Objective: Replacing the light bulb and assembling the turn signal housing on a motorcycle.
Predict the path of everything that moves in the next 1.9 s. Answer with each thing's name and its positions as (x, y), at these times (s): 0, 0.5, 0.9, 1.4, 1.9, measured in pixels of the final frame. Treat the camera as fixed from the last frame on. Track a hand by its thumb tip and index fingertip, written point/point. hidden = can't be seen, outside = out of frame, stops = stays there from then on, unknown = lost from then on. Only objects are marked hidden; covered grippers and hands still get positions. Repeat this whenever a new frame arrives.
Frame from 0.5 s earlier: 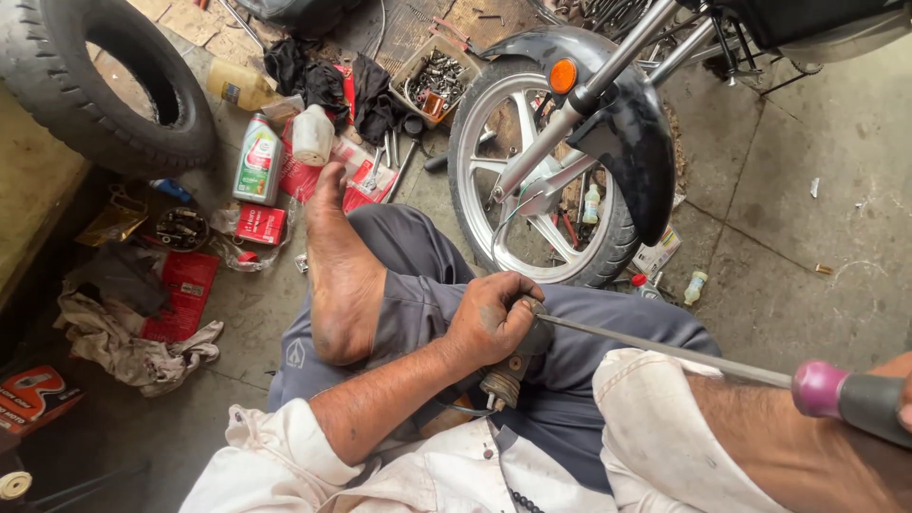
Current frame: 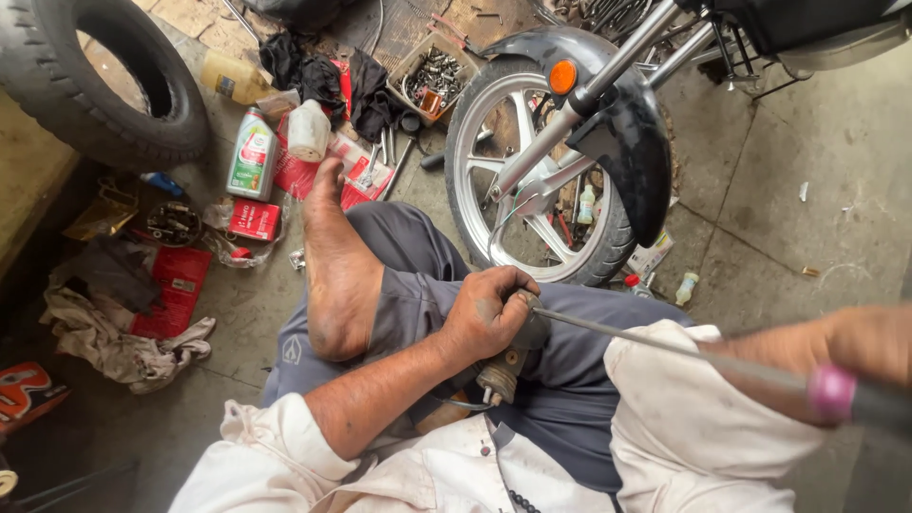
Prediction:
long screwdriver with purple and black handle: hidden hidden (591, 383) (575, 403) (676, 411)
turn signal housing with wire: (509, 361) (527, 355) (543, 367) (524, 392) (634, 395)
left hand: (523, 296)/(532, 290) (533, 311)/(548, 298) (576, 425)/(574, 334) (554, 440)/(539, 352) (649, 442)/(670, 350)

